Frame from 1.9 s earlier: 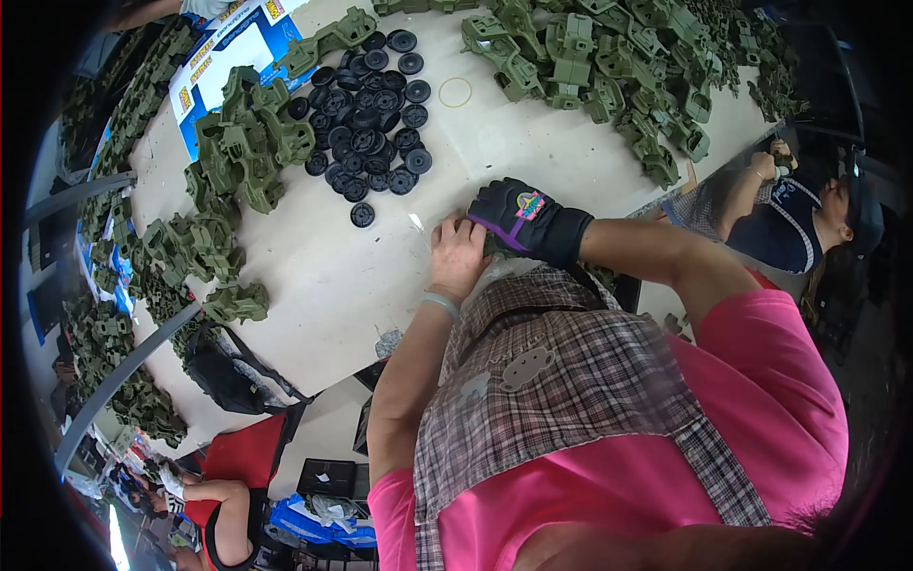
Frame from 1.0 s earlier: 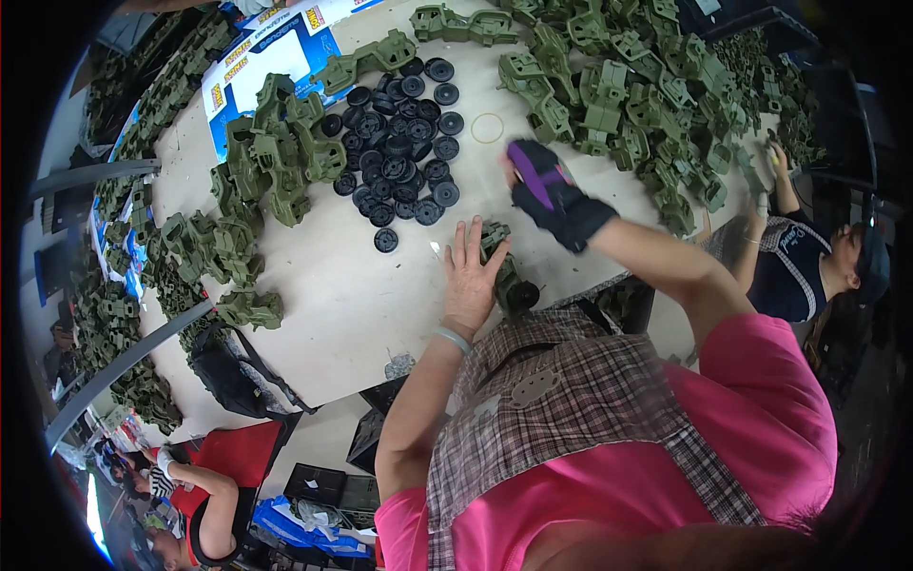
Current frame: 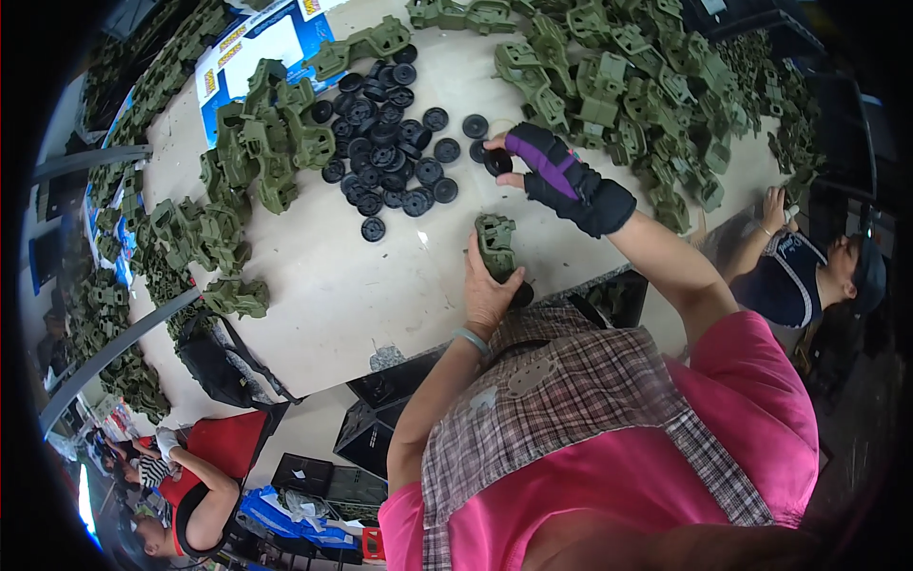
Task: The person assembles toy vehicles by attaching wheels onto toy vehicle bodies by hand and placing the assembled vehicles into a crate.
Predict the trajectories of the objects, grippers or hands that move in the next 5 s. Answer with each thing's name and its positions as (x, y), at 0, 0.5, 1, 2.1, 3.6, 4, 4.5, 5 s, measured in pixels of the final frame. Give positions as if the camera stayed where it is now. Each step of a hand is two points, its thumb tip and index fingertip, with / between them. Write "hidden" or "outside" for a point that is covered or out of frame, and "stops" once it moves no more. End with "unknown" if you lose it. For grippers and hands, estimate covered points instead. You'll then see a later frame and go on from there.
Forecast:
green toy vehicle body: (498, 251) (496, 250) (500, 249) (503, 270) (486, 244) (501, 262) (495, 265) (493, 271)
black toy wheel: (498, 161) (522, 222) (515, 227) hidden hidden hidden hidden hidden
black toy wheel: (481, 150) (481, 150) (481, 150) (481, 150) (481, 150) (489, 167) (520, 252) (522, 252)
left hand: (520, 271)/(470, 227) (519, 267)/(470, 223) (519, 268)/(474, 223) (523, 273)/(487, 241) (484, 268)/(458, 230) (491, 284)/(492, 244) (487, 288)/(474, 250) (489, 282)/(478, 254)
right hand: (502, 183)/(488, 147) (522, 243)/(512, 210) (514, 244)/(506, 212) (477, 251)/(465, 239) (511, 188)/(513, 160) (496, 180)/(490, 154) (537, 264)/(514, 241) (493, 243)/(486, 221)

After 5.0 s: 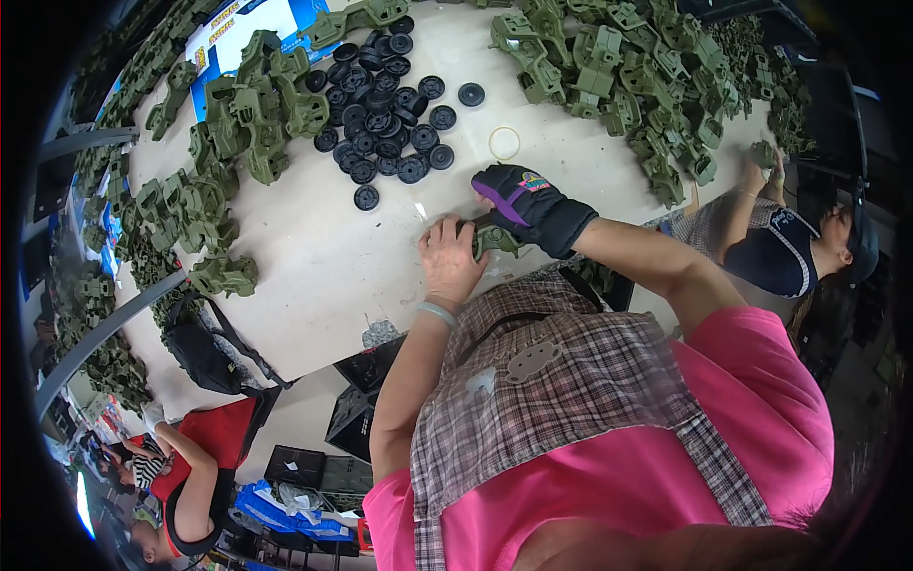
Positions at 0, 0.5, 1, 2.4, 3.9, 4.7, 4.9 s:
green toy vehicle body: (488, 240) (486, 239) (484, 233) (469, 230) (476, 206) (477, 216) (486, 230)
black toy wheel: (517, 220) (518, 221) (519, 221) (498, 222) (487, 261) (498, 261) (502, 261)
black toy wheel: (471, 94) (471, 94) (471, 94) (471, 94) (508, 148) (493, 195) (490, 193)
left hand: (483, 253)/(471, 224) (483, 253)/(473, 227) (471, 254)/(469, 219) (463, 248)/(475, 212) (490, 238)/(458, 211) (497, 236)/(461, 217) (502, 238)/(465, 219)
right hand: (488, 211)/(481, 188) (487, 212)/(480, 187) (487, 171)/(482, 163) unknown

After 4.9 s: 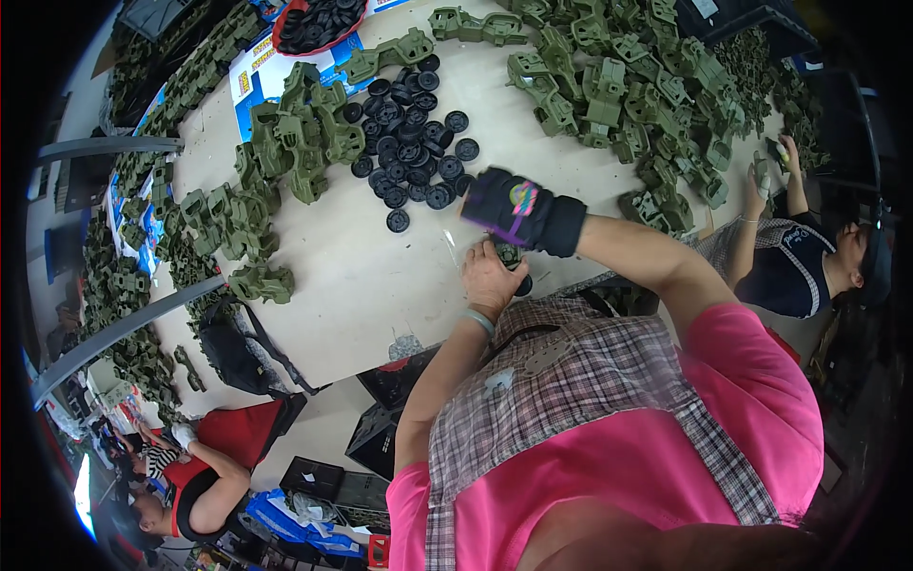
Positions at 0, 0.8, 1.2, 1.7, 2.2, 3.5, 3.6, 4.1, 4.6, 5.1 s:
green toy vehicle body: (506, 254) (504, 252) (484, 244) (590, 307) (639, 350) hidden hidden hidden hidden hidden
green toy vehicle body: (646, 213) (646, 213) (646, 213) (646, 213) (646, 213) (535, 233) (523, 229) (476, 245) (508, 257) (515, 241)
black toy wheel: (522, 284) (525, 287) (511, 275) (597, 348) hidden hidden hidden hidden hidden hidden
black toy wheel: (509, 220) (503, 215) (499, 212) (609, 284) hidden hidden hidden hidden hidden hidden
left hand: (523, 262)/(489, 244) (525, 261)/(493, 243) (478, 248)/(492, 248) (574, 330)/(574, 306) (536, 329)/(546, 303) (540, 250)/(522, 231) (529, 241)/(509, 228) (486, 261)/(461, 251) (508, 260)/(508, 249) (522, 268)/(500, 215)
right hand: (480, 227)/(461, 211) (476, 189)/(484, 186) (532, 202)/(525, 208) (599, 326)/(587, 309) (622, 354)/(629, 351) (563, 267)/(564, 245) (548, 273)/(547, 251) (458, 194)/(455, 171) (535, 218)/(536, 206) (550, 230)/(552, 203)

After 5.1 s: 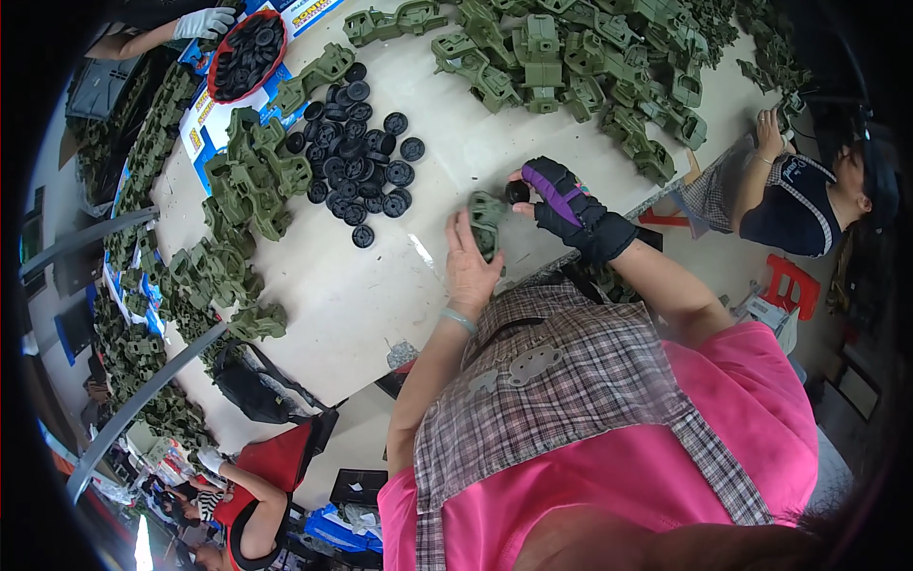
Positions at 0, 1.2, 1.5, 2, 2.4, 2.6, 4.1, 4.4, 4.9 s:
green toy vehicle body: (485, 228) (493, 250) (492, 247) (466, 230) (473, 254) stops
black toy wheel: (518, 191) hidden hidden (469, 206) (452, 225) hidden hidden hidden hidden
black toy wheel: (412, 148) (412, 148) (412, 148) (412, 148) (433, 143) (427, 140) hidden hidden hidden
left hand: (502, 253)/(466, 205) (506, 257)/(479, 230) (515, 250)/(479, 222) (502, 241)/(442, 215) (465, 275)/(417, 240) (448, 263)/(473, 221) (482, 265)/(460, 240) (480, 262)/(465, 240) (479, 257)/(464, 238)
right hand: (518, 210)/(516, 182) (457, 234)/(450, 223) (447, 182)/(460, 175) (444, 166)/(433, 146) (456, 157)/(442, 142) (443, 167)/(436, 145) (470, 238)/(454, 226) (475, 223)/(467, 205) (476, 229)/(458, 213)

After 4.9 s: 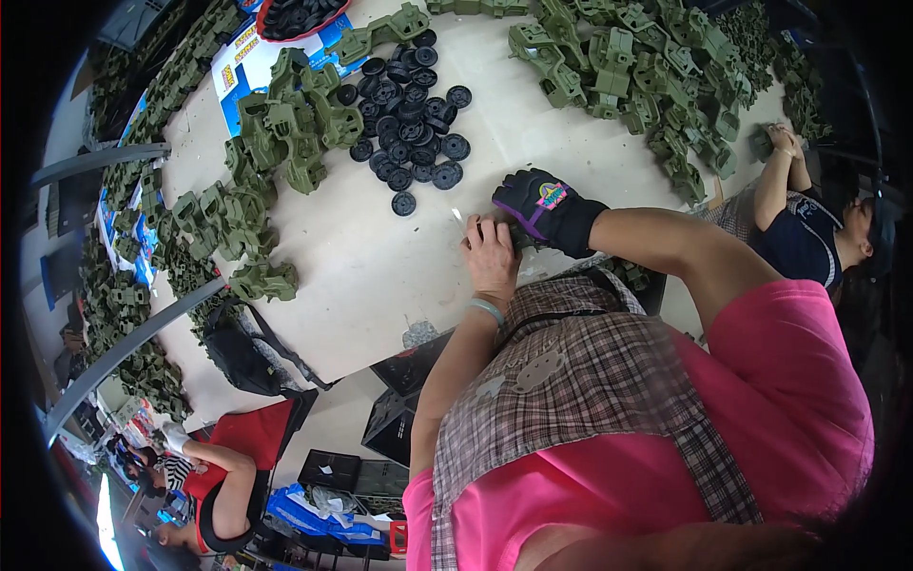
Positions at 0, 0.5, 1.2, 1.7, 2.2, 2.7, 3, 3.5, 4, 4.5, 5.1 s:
green toy vehicle body: (519, 238) (518, 240) (497, 243) (505, 228) (507, 228) (522, 256) (510, 250) (508, 251) (483, 238) (495, 244) (510, 244)
black toy wheel: hidden hidden (498, 161) (544, 176) (513, 210) hidden hidden hidden (469, 215) hidden hidden
black toy wheel: hidden hidden (449, 172) (449, 172) (449, 172) (449, 172) (449, 172) (449, 172) (449, 175) (514, 198) (530, 211)
left hand: (511, 246)/(501, 224) (512, 253)/(496, 222) (493, 251)/(488, 244) (520, 241)/(463, 218) (530, 245)/(474, 213) (532, 252)/(497, 230) (538, 253)/(504, 237) (536, 251)/(498, 224) (511, 238)/(458, 234) (471, 249)/(487, 208) (495, 266)/(482, 240)
right hand: (518, 216)/(502, 198) (507, 214)/(496, 200) (499, 152)/(497, 156) (554, 191)/(549, 173) (527, 221)/(502, 196) (484, 240)/(467, 228) (476, 218)/(465, 205) (469, 202)/(470, 185) (451, 165)/(440, 146) (512, 188)/(509, 180) (541, 223)/(529, 203)

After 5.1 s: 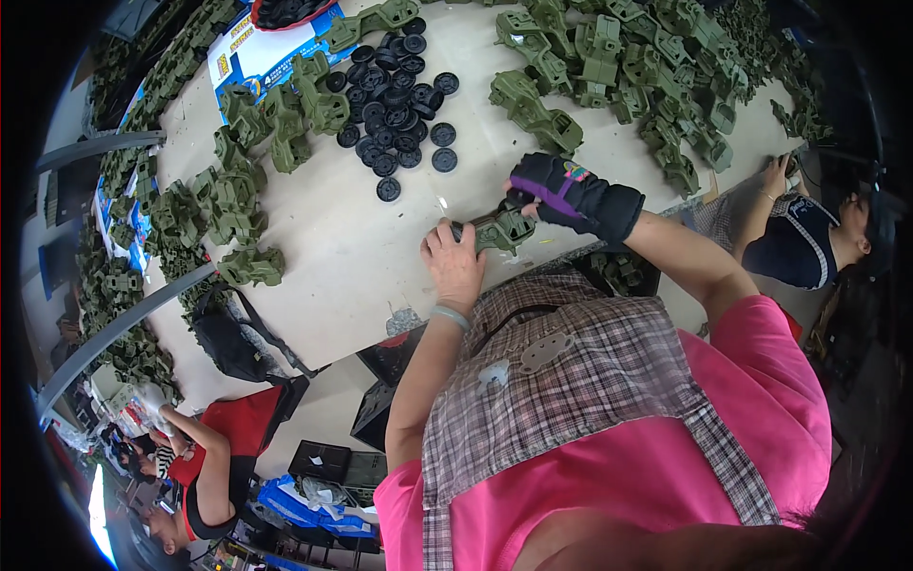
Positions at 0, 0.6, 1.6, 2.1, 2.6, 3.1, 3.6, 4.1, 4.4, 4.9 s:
green toy vehicle body: (495, 231) (495, 233) (495, 235) (460, 242) (471, 241) (492, 222) (635, 296) (642, 342) hidden hidden
black toy wheel: (516, 198) (515, 219) hidden hidden hidden hidden hidden hidden hidden hidden
black toy wheel: (444, 160) (444, 160) (444, 160) (441, 141) (513, 171) stops
left hand: (481, 254)/(468, 227) (483, 252)/(470, 228) (486, 249)/(474, 224) (462, 263)/(441, 236) (463, 240)/(468, 241) (494, 233)/(480, 216) (559, 268)/(565, 244) (516, 272)/(523, 253) (527, 270)/(530, 249) (521, 208)/(521, 198)
right hand: (527, 211)/(516, 190) (505, 208)/(488, 183) (490, 208)/(478, 194) (461, 170)/(448, 157) (517, 167)/(505, 162) (522, 235)/(516, 200) (637, 309)/(629, 297) (635, 344)/(640, 353) (605, 302)/(610, 289) (551, 156)/(567, 111)

